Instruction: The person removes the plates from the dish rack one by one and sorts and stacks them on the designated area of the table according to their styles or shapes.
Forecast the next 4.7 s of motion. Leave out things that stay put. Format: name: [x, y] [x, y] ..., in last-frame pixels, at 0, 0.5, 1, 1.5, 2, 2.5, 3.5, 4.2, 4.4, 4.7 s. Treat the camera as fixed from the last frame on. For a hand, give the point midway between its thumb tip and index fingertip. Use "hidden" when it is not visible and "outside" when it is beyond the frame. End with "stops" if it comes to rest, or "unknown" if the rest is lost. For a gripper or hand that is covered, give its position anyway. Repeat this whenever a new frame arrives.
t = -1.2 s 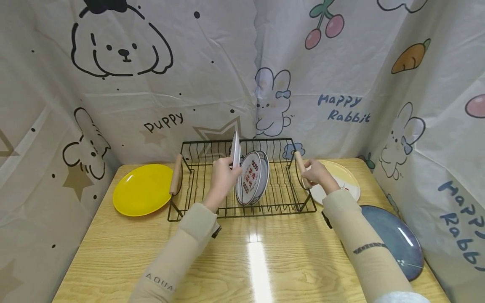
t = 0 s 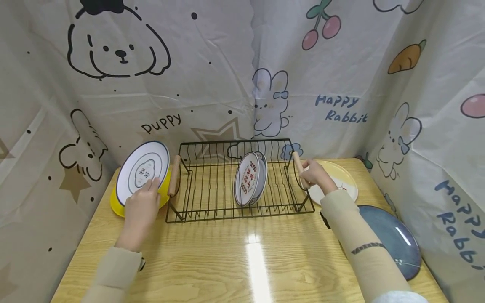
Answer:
white plate with blue rim and black emblem: [143, 173] [114, 214] [99, 241] [99, 251] [100, 253] [104, 254] stops
left hand: [157, 184] [131, 220] [117, 242] [116, 252] [120, 254] [127, 259] [133, 246] [168, 170] [194, 163] [225, 165]

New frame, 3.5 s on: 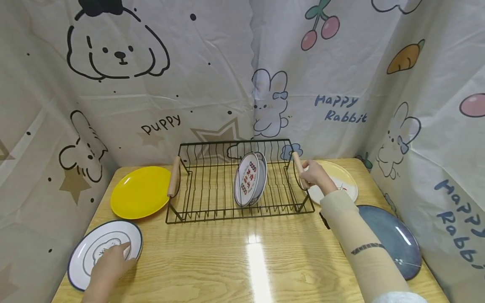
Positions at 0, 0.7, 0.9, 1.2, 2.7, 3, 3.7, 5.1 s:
white plate with red Chinese characters: [246, 179] [246, 179] [246, 179] [246, 179] [246, 179] [246, 178] [246, 171] [204, 151]
left hand: [133, 247] [168, 171] [194, 163] [225, 165] [252, 178] [252, 178] [247, 180] [209, 163]

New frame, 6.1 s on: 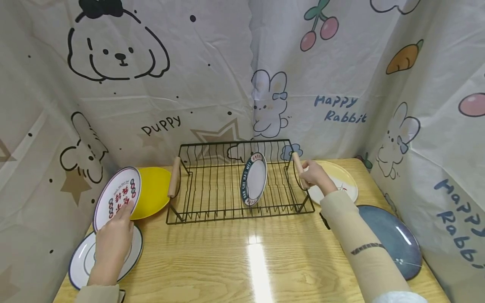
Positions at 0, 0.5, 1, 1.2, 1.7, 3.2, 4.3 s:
white plate with red Chinese characters: [117, 201] [96, 237] [95, 253] [96, 253] [105, 255] stops
left hand: [132, 209] [113, 242] [111, 258] [112, 260] [121, 259] [131, 264] [157, 190]

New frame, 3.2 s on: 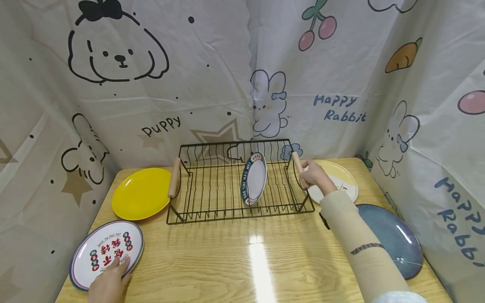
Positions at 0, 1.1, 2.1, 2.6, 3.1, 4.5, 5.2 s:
white plate with dark green lettered rim: [254, 179] [254, 179] [254, 179] [254, 178] [254, 178] [252, 169] [244, 154]
left hand: [132, 264] [157, 190] [243, 169] [260, 172] [262, 174] [252, 169] [241, 158]

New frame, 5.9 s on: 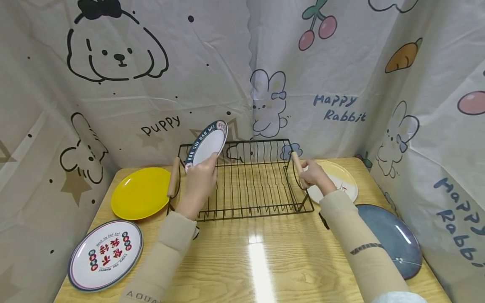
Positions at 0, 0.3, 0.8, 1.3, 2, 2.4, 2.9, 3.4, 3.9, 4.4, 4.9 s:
white plate with dark green lettered rim: [206, 149] [183, 155] [140, 181] [111, 217] [100, 250] [102, 255] [105, 255] stops
left hand: [212, 160] [191, 167] [152, 193] [125, 227] [117, 262] [118, 267] [125, 268] [130, 266] stops

